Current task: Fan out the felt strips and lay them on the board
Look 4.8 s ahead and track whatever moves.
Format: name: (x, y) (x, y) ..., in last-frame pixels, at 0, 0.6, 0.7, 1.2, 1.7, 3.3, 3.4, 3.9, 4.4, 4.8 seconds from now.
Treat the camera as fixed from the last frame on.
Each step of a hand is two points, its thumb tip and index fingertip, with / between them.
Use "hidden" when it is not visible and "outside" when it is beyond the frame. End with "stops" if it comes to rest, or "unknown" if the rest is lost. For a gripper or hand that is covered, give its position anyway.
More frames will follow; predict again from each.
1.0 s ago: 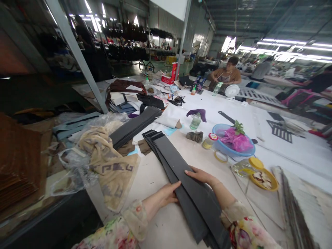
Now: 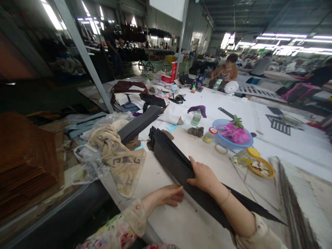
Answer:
bundle of dark grey felt strips: (189, 176) (189, 173) (188, 172) (186, 172) (196, 160) (167, 188) (168, 189) (192, 198) (195, 199) (190, 196)
brown fabric piece: (166, 136) (166, 136) (166, 136) (166, 136) hidden hidden (269, 166) (178, 141) stops
left hand: (181, 187)/(183, 191) (184, 187)/(181, 182) (182, 190)/(180, 186) (177, 192)/(176, 190) (186, 165)/(193, 155) (168, 197)/(178, 180) (167, 197)/(178, 180) (186, 201)/(200, 192) (188, 201)/(198, 185) (179, 200)/(183, 182)
right hand: (187, 182)/(189, 158) (188, 181)/(194, 162) (186, 181)/(193, 162) (188, 180)/(192, 162) (197, 177)/(208, 149) unknown

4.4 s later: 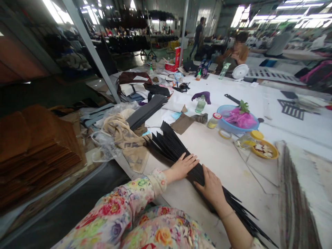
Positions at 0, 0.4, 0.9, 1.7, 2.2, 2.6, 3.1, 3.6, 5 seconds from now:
bundle of dark grey felt strips: (196, 173) (192, 171) (193, 170) (192, 168) stops
left hand: (190, 174)/(199, 161) (182, 173)/(186, 159) (182, 172)/(186, 159) (174, 169)/(178, 157) (174, 166)/(178, 154) (174, 164)/(178, 155) (174, 165)/(177, 156) (175, 163)/(180, 151) (176, 162)/(181, 151)

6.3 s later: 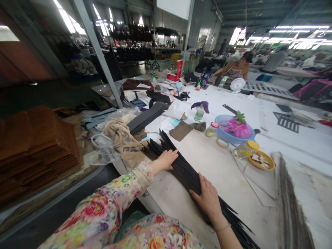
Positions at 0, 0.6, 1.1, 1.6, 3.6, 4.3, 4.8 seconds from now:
bundle of dark grey felt strips: (188, 176) (187, 175) (186, 173) (188, 169) hidden (198, 157) (197, 157)
white paper notebook: hidden hidden (152, 137) (152, 137) (161, 140) (170, 169) (171, 172)
blue face mask: (146, 138) (146, 138) (146, 138) (146, 138) (146, 138) (146, 138) (157, 170)
left hand: (173, 169)/(178, 157) (176, 171)/(182, 158) (170, 167)/(176, 157) (158, 169)/(159, 161) (160, 148)/(164, 146) (174, 192)/(176, 178) (156, 178)/(157, 164)

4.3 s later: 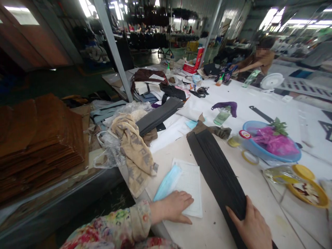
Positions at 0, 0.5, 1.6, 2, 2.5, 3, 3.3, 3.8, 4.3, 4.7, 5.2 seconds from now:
bundle of dark grey felt strips: (222, 176) (221, 175) (224, 213) stops
blue face mask: (168, 183) (169, 183) (171, 138) (167, 142) stops
beige patterned towel: (134, 151) (134, 151) (134, 151) (132, 160) (129, 126) (129, 135) stops
clear plastic bag: (109, 149) (109, 149) (109, 149) (109, 149) (109, 149) (109, 149) (120, 150) (117, 134) (115, 152) (111, 175) (111, 175)
silver pen: hidden hidden hidden hidden hidden hidden hidden hidden hidden (132, 188) (201, 205)
left hand: (192, 226)/(195, 204) (168, 195)/(169, 177) (162, 156)/(164, 147) (136, 179)/(141, 164) (107, 107)/(111, 104) (139, 155)/(136, 153) (137, 170)/(140, 162) (128, 142)/(130, 140) unknown
right hand: (232, 208)/(249, 198) (232, 210)/(250, 199) (174, 199)/(175, 188) (174, 199)/(175, 188) (174, 198)/(175, 189) (175, 198)/(175, 188) (175, 198)/(175, 188) (176, 198)/(175, 189) (176, 199)/(175, 189) (177, 202)/(178, 189) (189, 203)/(188, 193)

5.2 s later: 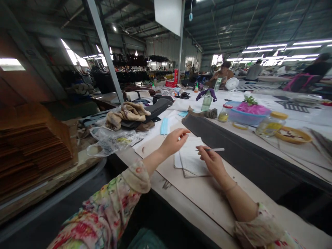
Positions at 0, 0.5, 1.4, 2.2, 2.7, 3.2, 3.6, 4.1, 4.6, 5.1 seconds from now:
silver pen: (212, 149) (217, 136) (207, 142) (202, 143) stops
left hand: (186, 140)/(190, 136) (176, 141)/(179, 140) (179, 146)/(182, 145) stops
right hand: (200, 150)/(196, 149) (204, 132)/(201, 134) (196, 141)/(196, 144) (192, 143)/(192, 146) stops

